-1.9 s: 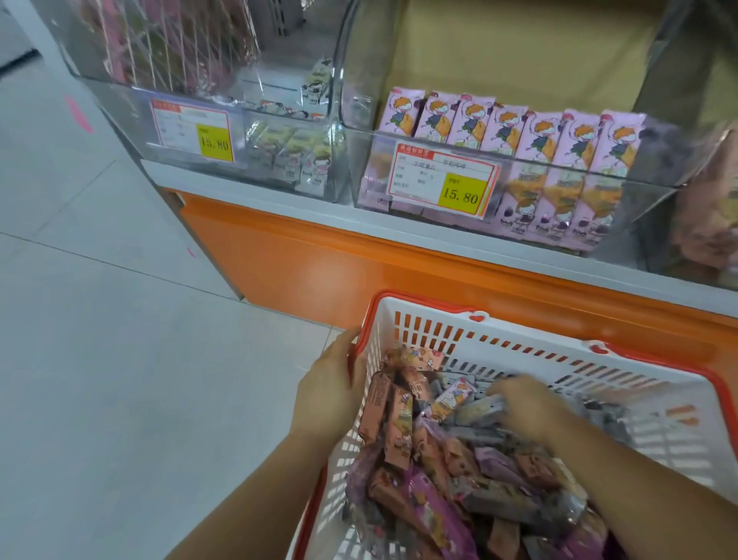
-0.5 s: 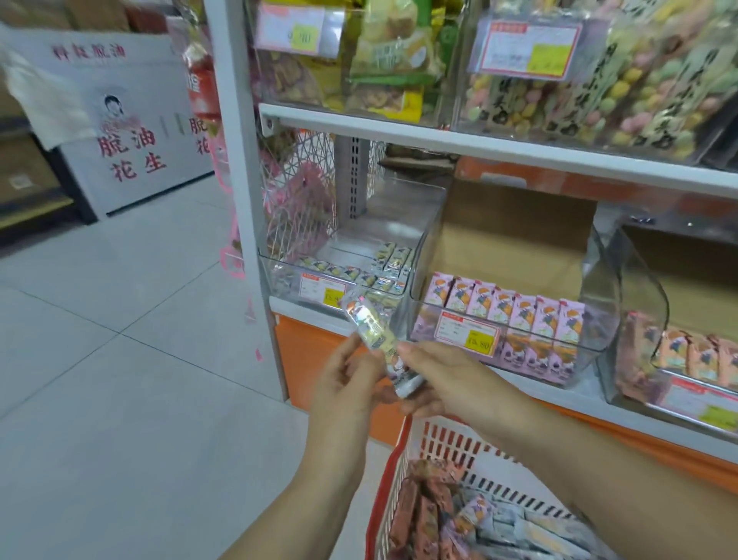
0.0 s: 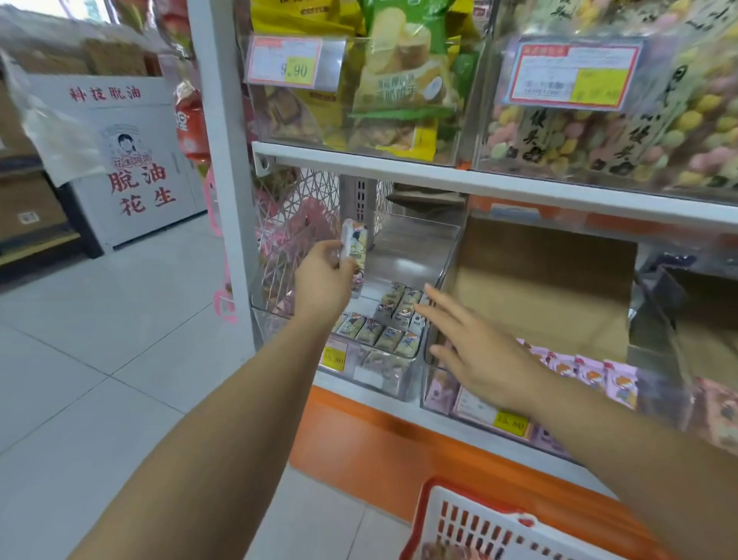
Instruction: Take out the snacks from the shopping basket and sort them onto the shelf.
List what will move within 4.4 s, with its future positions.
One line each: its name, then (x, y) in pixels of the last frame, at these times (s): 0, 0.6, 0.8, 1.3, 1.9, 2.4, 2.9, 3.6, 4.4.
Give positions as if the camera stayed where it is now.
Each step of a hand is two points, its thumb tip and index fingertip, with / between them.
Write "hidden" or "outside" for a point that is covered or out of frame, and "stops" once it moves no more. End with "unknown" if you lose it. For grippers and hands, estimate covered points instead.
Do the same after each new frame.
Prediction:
white wrapped snack bar: (354, 252) (375, 294) (381, 296) (377, 298) stops
white wrapped snack bar: hidden hidden hidden hidden hidden hidden outside (444, 530) (346, 276)
left hand: (348, 253)/(337, 237) (360, 302)/(364, 293) (372, 310)/(380, 288) (388, 288)/(398, 270) (425, 538)/(428, 495) (419, 534)/(424, 497) (416, 545)/(425, 499) outside/(424, 553) (338, 303)/(337, 283)
right hand: (428, 342)/(410, 298) (424, 350)/(408, 304) (425, 352)/(410, 304) (431, 357)/(411, 328) outside outside outside outside/(522, 549) (432, 329)/(417, 291)

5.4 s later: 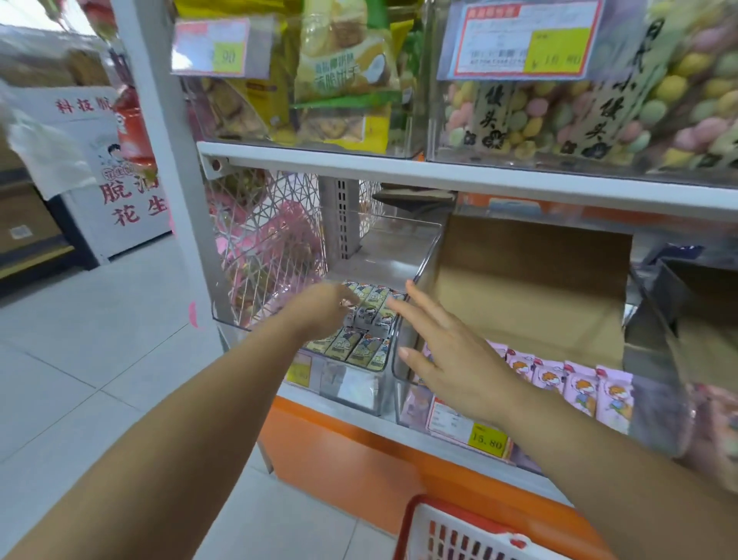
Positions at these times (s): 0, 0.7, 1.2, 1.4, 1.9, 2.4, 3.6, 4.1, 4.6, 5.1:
white wrapped snack bar: hidden outside outside outside outside (322, 460) (324, 295) (322, 297) stops
left hand: (340, 303)/(357, 293) outside/(422, 545) outside outside outside (302, 491)/(305, 445) (306, 299)/(309, 287) (324, 394)/(341, 364) outside/(421, 547) outside/(419, 556)
right hand: (397, 344)/(383, 292) outside outside outside outside (344, 371)/(339, 334) (376, 349)/(373, 335) (430, 396)/(415, 377) outside outside

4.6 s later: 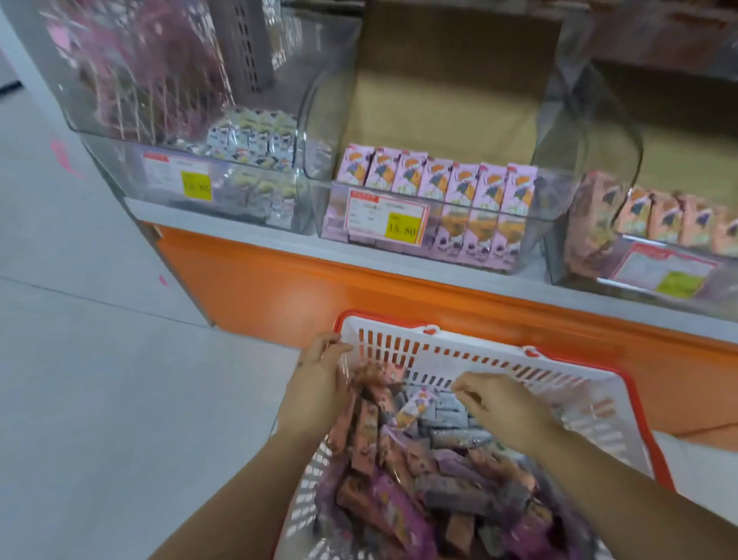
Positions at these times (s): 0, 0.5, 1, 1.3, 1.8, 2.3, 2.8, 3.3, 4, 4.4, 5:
white wrapped snack bar: (459, 438) (456, 435) (433, 403) (369, 354) (39, 290) (39, 21) (185, 46) (214, 96) (211, 90) hidden hidden
left hand: (333, 370)/(350, 345) (326, 373)/(348, 353) (339, 366)/(357, 349) (315, 310)/(328, 301) (171, 260)/(152, 227) (91, 57)/(102, 54) (188, 79)/(180, 64) (200, 115)/(205, 110) (185, 125)/(201, 112) (241, 166)/(264, 147) (330, 376)/(335, 341)
right hand: (457, 390)/(448, 389) (474, 438)/(478, 435) (462, 391)/(432, 379) (451, 365)/(395, 350) (224, 308)/(183, 293) (277, 126)/(271, 87) (278, 114)/(272, 111) (280, 114)/(271, 113) (282, 112)/(273, 115) (289, 163)/(278, 148) (458, 397)/(446, 390)

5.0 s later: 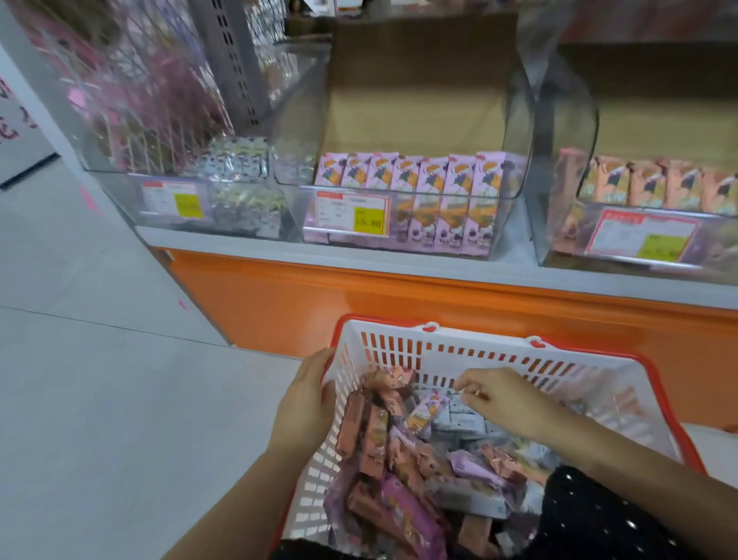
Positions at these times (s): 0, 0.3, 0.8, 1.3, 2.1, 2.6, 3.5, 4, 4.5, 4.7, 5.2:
lilac wrapped snack bar: (424, 411) (420, 415) (429, 404) (437, 321) (466, 94) (492, 106) (498, 108) stops
peach wrapped snack bar: (404, 464) (404, 464) (404, 464) (404, 464) (404, 464) (404, 464) (404, 464) (406, 465) (435, 429) (446, 406) (655, 365)
left hand: (329, 379)/(333, 344) (330, 374)/(334, 342) (330, 376)/(333, 341) (419, 268)/(427, 249) (465, 94)/(446, 90) (488, 117)/(480, 116) (349, 351)/(373, 336) (329, 400)/(349, 382) (342, 403)/(358, 385) (375, 383)/(392, 365) (628, 369)/(635, 332)
right hand: (460, 393)/(449, 387) (438, 416)/(417, 390) (456, 399)/(436, 381) (474, 312)/(434, 271) (558, 190)/(546, 136) (528, 240)/(528, 209) (502, 372)/(483, 362) (423, 459)/(418, 433) (436, 433)/(428, 400) (453, 410)/(446, 371) (695, 356)/(689, 283)

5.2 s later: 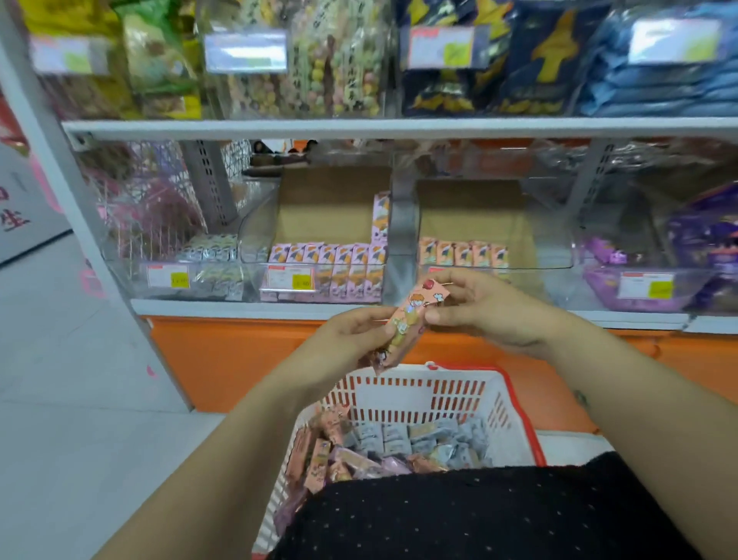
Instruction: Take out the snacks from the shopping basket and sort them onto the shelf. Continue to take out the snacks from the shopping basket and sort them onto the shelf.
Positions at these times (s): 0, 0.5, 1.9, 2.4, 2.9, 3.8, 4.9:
peach wrapped snack bar: (409, 323) (524, 238) (519, 269) stops
peach wrapped snack bar: (427, 464) (427, 464) (427, 464) (436, 467) (463, 375) (541, 247) (538, 266)
left hand: (397, 325)/(409, 314) (464, 266)/(474, 251) (397, 365)/(408, 358) (430, 462)/(420, 455) (451, 376)/(450, 364) (544, 246)/(526, 234) (526, 249)/(534, 234)
right hand: (422, 317)/(413, 287) (511, 241)/(528, 213) (491, 372)/(482, 365) (488, 403)/(478, 394) (493, 336)/(493, 340) (576, 239)/(575, 224) (571, 272)/(583, 245)

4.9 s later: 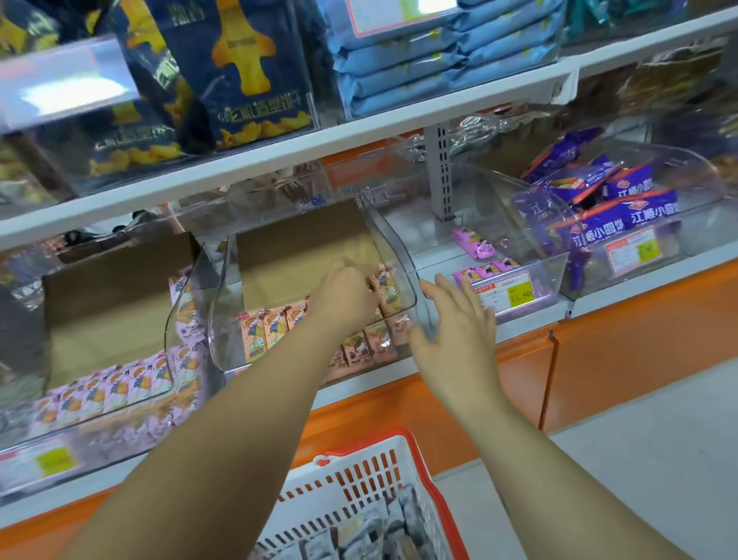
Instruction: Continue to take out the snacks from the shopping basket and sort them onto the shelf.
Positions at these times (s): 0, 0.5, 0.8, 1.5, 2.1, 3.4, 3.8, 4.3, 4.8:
magenta snack packet: outside outside outside outside (393, 366) (456, 304) (456, 304) hidden hidden
left hand: (370, 288)/(377, 263) (268, 476)/(288, 458) outside outside/(307, 533) (392, 347)/(395, 325) (384, 345)/(403, 305) (264, 516)/(286, 493) outside outside
right hand: (412, 315)/(418, 273) (367, 501)/(355, 491) outside (366, 553)/(355, 544) (411, 395)/(399, 357) (443, 264)/(437, 273) (342, 462)/(334, 468) outside outside

